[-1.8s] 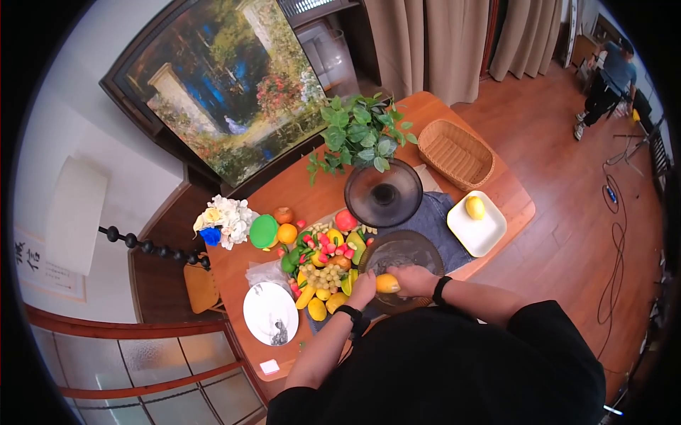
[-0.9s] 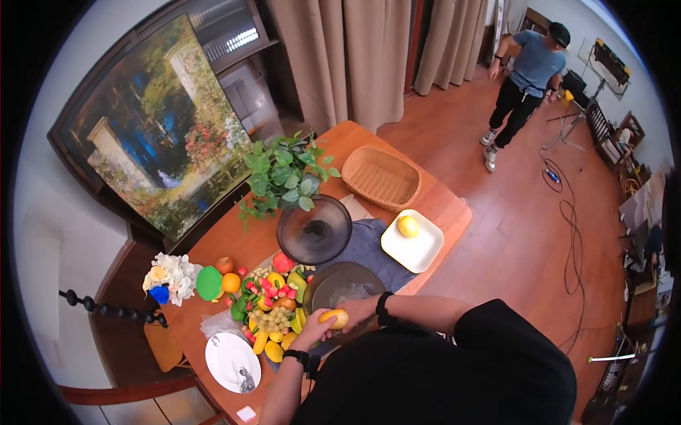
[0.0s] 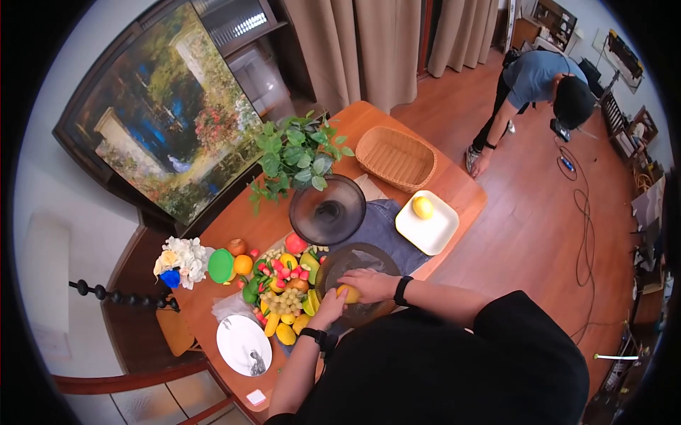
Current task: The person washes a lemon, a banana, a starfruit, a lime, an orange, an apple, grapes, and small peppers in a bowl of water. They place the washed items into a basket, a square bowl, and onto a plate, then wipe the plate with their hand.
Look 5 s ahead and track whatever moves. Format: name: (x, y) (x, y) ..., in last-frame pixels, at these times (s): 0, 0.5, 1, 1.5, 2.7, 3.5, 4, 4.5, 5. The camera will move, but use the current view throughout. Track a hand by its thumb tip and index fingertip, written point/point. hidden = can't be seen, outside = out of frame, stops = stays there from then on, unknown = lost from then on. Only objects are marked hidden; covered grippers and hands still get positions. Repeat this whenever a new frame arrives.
yellow-orange mango: (348, 293) (345, 283) (414, 219) (416, 221) (412, 218) (416, 222) stops
yellow banana: (271, 324) (271, 324) (271, 324) (271, 324) (271, 324) (270, 335) (313, 313) (341, 297) (341, 303)
left hand: (347, 290)/(345, 297) (323, 284)/(327, 283) (331, 295)/(323, 286) (331, 299)/(326, 293) (275, 321)/(269, 317) (275, 329)/(266, 332) (323, 314)/(325, 309) (344, 296)/(346, 296) (348, 310)/(346, 303)
right hand: (355, 296)/(340, 281) (356, 294)/(350, 272) (412, 229)/(422, 214) (416, 232)/(425, 214) (408, 240)/(405, 223) (392, 249)/(389, 236) (372, 273)/(366, 269) (355, 277)/(352, 280) (362, 299)/(360, 291)

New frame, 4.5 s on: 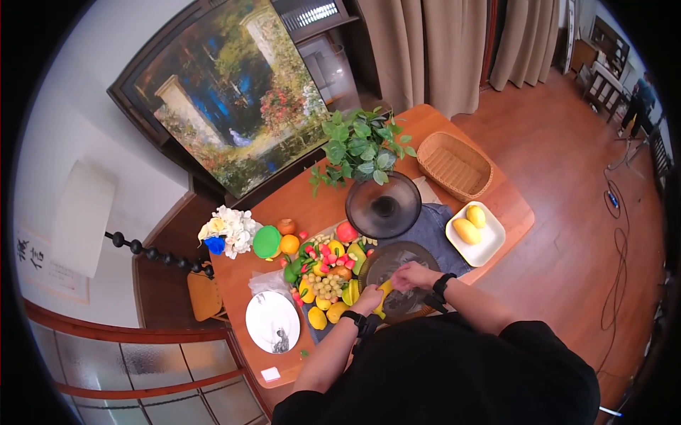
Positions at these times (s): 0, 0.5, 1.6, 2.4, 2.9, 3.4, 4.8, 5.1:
left hand: (384, 291)/(386, 292) (386, 305)/(386, 298) (382, 297)/(376, 297) (383, 300)/(382, 293) (375, 288)/(374, 281) (381, 295)/(376, 289) (380, 283)/(376, 296) (376, 284)/(379, 294)
right hand: (400, 274)/(395, 277) (402, 297)/(401, 289) (411, 264)/(407, 257) (389, 267)/(388, 271) (401, 293)/(400, 283) (402, 286)/(402, 280) (396, 258)/(402, 261) (409, 263)/(412, 267)

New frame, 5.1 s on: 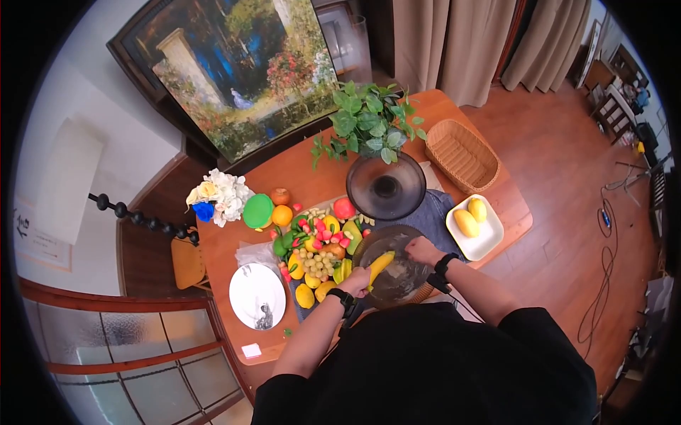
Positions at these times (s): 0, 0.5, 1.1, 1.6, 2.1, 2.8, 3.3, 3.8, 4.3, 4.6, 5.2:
yellow banana: (378, 266) (380, 260) (379, 262) (378, 266) (380, 268) (380, 270) (388, 263) (385, 271) (382, 270) (386, 266) (394, 255)
left hand: (371, 267)/(373, 277) (375, 267)/(378, 273) (381, 270)/(380, 270) (381, 275)/(375, 268) (368, 272)/(370, 264) (387, 281)/(383, 279) (375, 264)/(376, 256) (385, 285)/(376, 284) (383, 282)/(371, 273) (381, 278)/(376, 280) (376, 274)/(369, 280)
right hand: (407, 249)/(409, 253) (393, 250)/(391, 257) (391, 258)/(389, 264) (390, 263)/(385, 260) (393, 273)/(396, 268) (393, 265)/(393, 262) (392, 279)/(393, 276) (396, 272)/(396, 265) (397, 269)/(398, 266) (404, 257)/(404, 252) (414, 262)/(415, 249)

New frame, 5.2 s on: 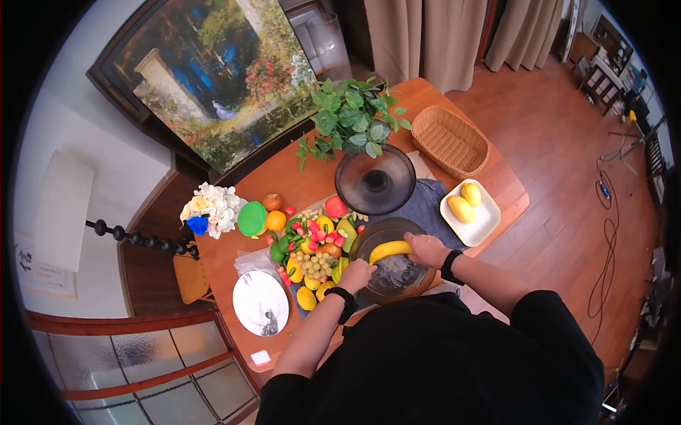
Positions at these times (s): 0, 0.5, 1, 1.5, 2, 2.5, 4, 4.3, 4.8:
yellow banana: (389, 249) (394, 246) (391, 253) (388, 257) (384, 265) (378, 256) (492, 213) (482, 214) (476, 216)
left hand: (373, 270)/(367, 276) (365, 271)/(362, 271) (377, 269)/(368, 272) (365, 276)/(365, 278) (372, 274)/(371, 267) (371, 272)/(363, 265) (336, 268)/(331, 263) (319, 266)/(314, 262) (300, 267)/(294, 260)
right hand: (410, 254)/(410, 241) (408, 250)/(409, 241) (405, 255)/(412, 251) (399, 258)/(404, 248) (394, 263)/(399, 261) (392, 254)/(386, 246) (484, 223)/(485, 234) (476, 221)/(477, 230) (474, 227)/(478, 231)

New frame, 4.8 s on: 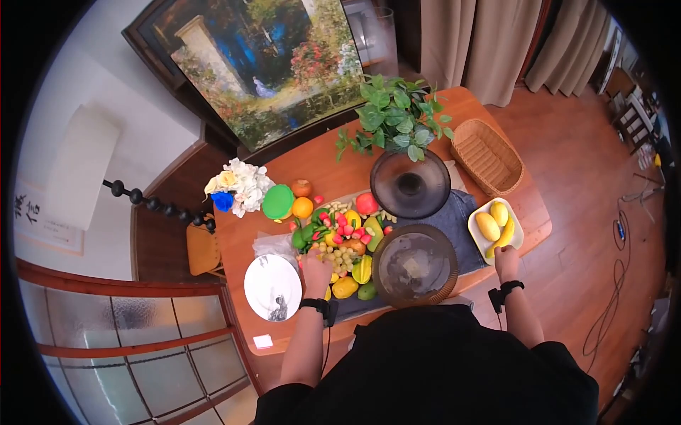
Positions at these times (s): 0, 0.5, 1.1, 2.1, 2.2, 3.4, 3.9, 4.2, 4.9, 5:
yellow-green starfruit: (362, 269) (362, 269) (360, 273) (400, 270) (404, 266) (405, 272) (404, 276) (399, 272) (405, 270) (405, 270)
left hand: (323, 258)/(318, 251) (371, 282)/(357, 265) (362, 283)/(351, 270) (392, 273)/(395, 260) (395, 266)/(398, 260) (394, 260)/(397, 268) (402, 277)/(403, 276) (401, 276)/(396, 268) (407, 269)/(403, 252) (407, 272)/(405, 255)
right hand: (499, 247)/(501, 251) (475, 237)/(477, 239) (430, 262)/(428, 256) (417, 259)/(411, 262) (412, 267)/(412, 255) (411, 257)/(411, 270) (414, 258)/(415, 271) (418, 248)/(413, 257) (406, 250)/(399, 261) (408, 251)/(399, 262)

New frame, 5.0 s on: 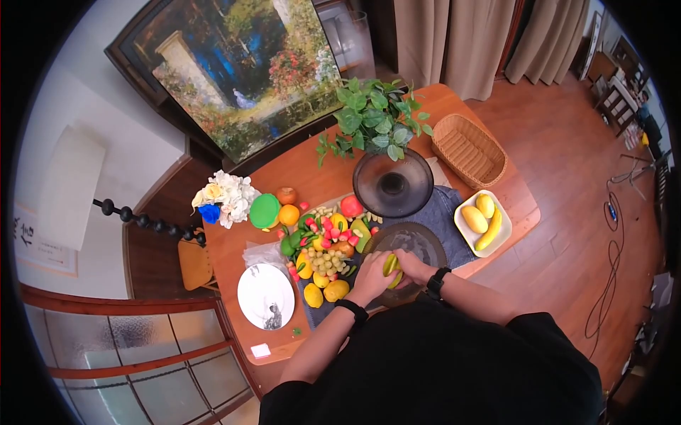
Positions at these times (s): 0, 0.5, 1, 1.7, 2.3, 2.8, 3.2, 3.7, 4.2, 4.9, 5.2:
yellow-green starfruit: (393, 269) (389, 272) (393, 272) (392, 272) (405, 280) (390, 270) (391, 263) (387, 260) (386, 267) (391, 279) (397, 277)
left hand: (395, 270)/(392, 253) (394, 278)/(378, 265) (395, 268)/(390, 257) (400, 283)/(399, 262) (407, 283)/(400, 256) (373, 251)/(375, 256) (371, 245)/(386, 263) (370, 249)/(384, 258) (373, 250)/(384, 262) (387, 269)/(386, 270) (397, 280)/(394, 262)
right hand: (395, 249)/(387, 262) (409, 249)/(412, 248) (396, 259)/(395, 249) (400, 254)/(394, 258) (396, 261)/(392, 271) (395, 252)/(385, 261) (393, 246)/(386, 259) (395, 245)/(391, 254) (390, 251)/(380, 258) (389, 259)/(394, 267) (390, 259)/(386, 276)

